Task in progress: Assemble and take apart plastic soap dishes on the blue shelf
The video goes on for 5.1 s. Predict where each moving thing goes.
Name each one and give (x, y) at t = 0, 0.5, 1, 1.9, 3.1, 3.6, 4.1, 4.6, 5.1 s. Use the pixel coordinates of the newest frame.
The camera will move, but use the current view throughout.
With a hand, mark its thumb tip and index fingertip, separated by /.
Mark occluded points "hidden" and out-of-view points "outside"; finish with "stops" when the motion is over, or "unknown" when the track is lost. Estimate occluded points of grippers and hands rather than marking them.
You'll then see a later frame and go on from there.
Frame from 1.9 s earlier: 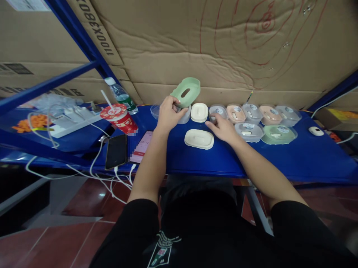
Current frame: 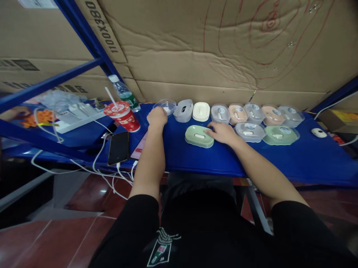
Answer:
green slotted soap dish insert: (199, 136) (199, 136) (199, 136) (202, 136) (206, 134) (239, 130) stops
clear soap dish lid: (165, 106) (166, 99) (200, 119) (203, 133) (206, 131) (239, 128) stops
cream soap dish base: (201, 112) (201, 112) (201, 112) (201, 112) (201, 112) (201, 112) (201, 112) (196, 136) (195, 140)
left hand: (165, 117)/(166, 116) (166, 99)/(162, 93) (195, 109)/(192, 119) (203, 123)/(196, 130) (205, 134)/(203, 129) (213, 131)/(217, 131) (204, 125)/(204, 116) (195, 133)/(190, 133) (185, 120)/(183, 115)
right hand: (206, 131)/(208, 129) (207, 125)/(209, 121) (208, 117)/(215, 129) (209, 130)/(218, 137) (215, 130)/(220, 129) (200, 127)/(202, 127) (205, 121)/(205, 119) (202, 130)/(201, 128) (200, 140)/(202, 139)

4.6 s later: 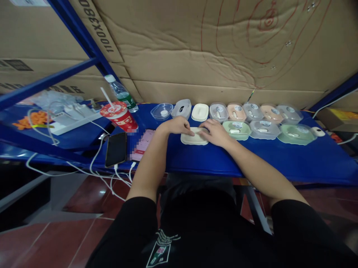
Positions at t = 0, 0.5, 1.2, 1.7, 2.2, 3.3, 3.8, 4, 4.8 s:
grey slotted soap dish insert: (181, 109) (184, 110) (198, 124) (196, 136) stops
clear soap dish lid: (162, 112) (162, 112) (162, 112) (162, 112) (162, 112) (162, 112) (162, 112) (162, 110) (196, 107)
grey slotted soap dish insert: hidden hidden (183, 110) (183, 110) (183, 113) (182, 98) (197, 109) (193, 109) (193, 109)
left hand: (193, 134)/(189, 133) (184, 121)/(182, 115) (191, 118)/(188, 123) (192, 129)/(184, 132) (182, 126)/(182, 122) (174, 98)/(172, 100) (189, 108)/(187, 105) (173, 112)/(171, 109) (187, 104)/(185, 100)
right hand: (201, 130)/(200, 128) (199, 140)/(201, 139) (209, 123)/(211, 117) (200, 137)/(205, 129) (200, 134)/(205, 125) (203, 129)/(205, 111) (202, 130)/(203, 116) (202, 130)/(202, 120) (205, 120)/(210, 108)

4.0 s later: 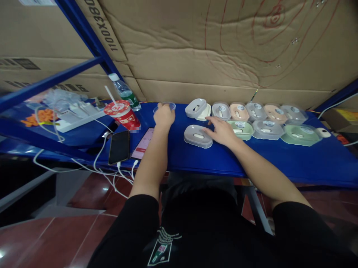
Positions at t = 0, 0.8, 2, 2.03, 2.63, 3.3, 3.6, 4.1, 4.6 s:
grey slotted soap dish insert: (198, 136) (198, 136) (198, 135) (198, 135) (199, 136) (200, 135) (212, 140) (234, 139) (239, 142)
clear soap dish lid: (164, 109) (199, 105) (198, 131) (197, 131) (199, 132) (201, 132) (212, 138) (233, 137) (239, 140)
left hand: (175, 111)/(173, 108) (189, 102)/(187, 98) (198, 122)/(191, 130) (198, 122)/(191, 129) (199, 122)/(194, 129) (200, 121)/(198, 127) (209, 128)/(210, 128) (198, 119)/(198, 110) (188, 118)/(188, 113)
right hand: (204, 129)/(204, 119) (207, 119)/(212, 108) (201, 143)/(198, 127) (201, 143)/(198, 127) (203, 143)/(197, 127) (202, 149)/(199, 124) (196, 133)/(199, 117) (201, 142)/(192, 130) (218, 136)/(209, 133)

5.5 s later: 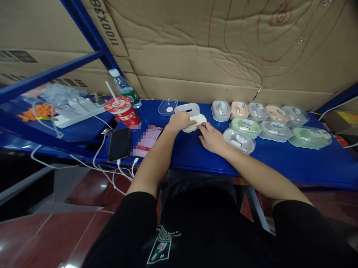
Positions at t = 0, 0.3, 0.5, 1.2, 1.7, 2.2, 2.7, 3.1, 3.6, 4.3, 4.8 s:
grey slotted soap dish insert: (188, 110) (189, 111) (191, 112) (197, 121) (199, 121) (199, 122) (198, 122) (197, 121) (194, 121) (195, 122) (196, 119)
clear soap dish lid: (168, 107) (168, 107) (168, 107) (168, 107) (168, 107) (168, 107) (168, 107) (170, 105) (176, 95) (198, 112) (196, 116)
left hand: (196, 122)/(189, 124) (188, 116)/(187, 110) (188, 118)/(188, 114) (191, 128)/(194, 124) (193, 131)/(196, 125) (193, 129)/(198, 125) (196, 123)/(195, 116) (176, 116)/(173, 112) (179, 96)/(178, 91) (204, 117)/(199, 100) (196, 128)/(198, 108)
right hand: (201, 136)/(197, 127) (201, 136)/(198, 127) (200, 136)/(198, 130) (192, 142)/(193, 139) (197, 139)/(198, 129) (201, 136)/(202, 126) (202, 136)/(201, 124) (199, 139)/(197, 125) (197, 135)/(197, 115) (204, 122)/(220, 102) (201, 123)/(208, 107)

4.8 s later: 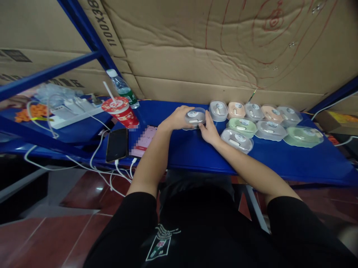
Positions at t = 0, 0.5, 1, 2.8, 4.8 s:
grey slotted soap dish insert: (194, 120) (195, 119) (195, 120) (203, 116) (198, 125)
clear soap dish lid: (194, 116) (194, 116) (195, 117) (203, 111) (168, 104)
left hand: (194, 128)/(196, 109) (195, 128)/(195, 109) (195, 131)/(194, 110) (205, 115)/(203, 113) (171, 100)/(165, 98)
right hand: (199, 124)/(205, 108) (200, 125)/(205, 110) (199, 127)/(205, 113) (198, 133)/(198, 119) (195, 137)/(195, 123)

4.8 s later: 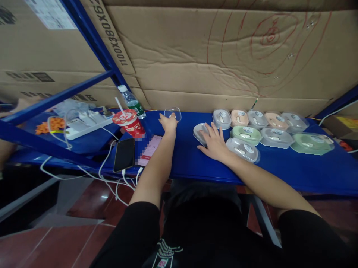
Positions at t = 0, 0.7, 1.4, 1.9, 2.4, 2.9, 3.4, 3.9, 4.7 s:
cream soap dish base: hidden hidden (207, 113) (198, 108) (193, 118) stops
grey slotted soap dish insert: (202, 133) (203, 127) (214, 112) (220, 111) (212, 117) (203, 126) (207, 121) (206, 110) (180, 118)
left hand: (176, 110)/(170, 109) (188, 122)/(180, 118) (216, 129)/(210, 109) (201, 118)/(198, 112) (185, 119)/(183, 117) (189, 125)/(184, 123) (198, 114)/(198, 118) (208, 125)/(208, 121) (189, 125)/(190, 125)
right hand: (199, 146)/(199, 131) (205, 133)/(201, 128) (216, 125)/(212, 119) (224, 123)/(220, 118) (219, 123)/(217, 119) (217, 124)/(214, 119) (219, 124)/(220, 117) (212, 126)/(212, 115) (199, 139)/(199, 126)

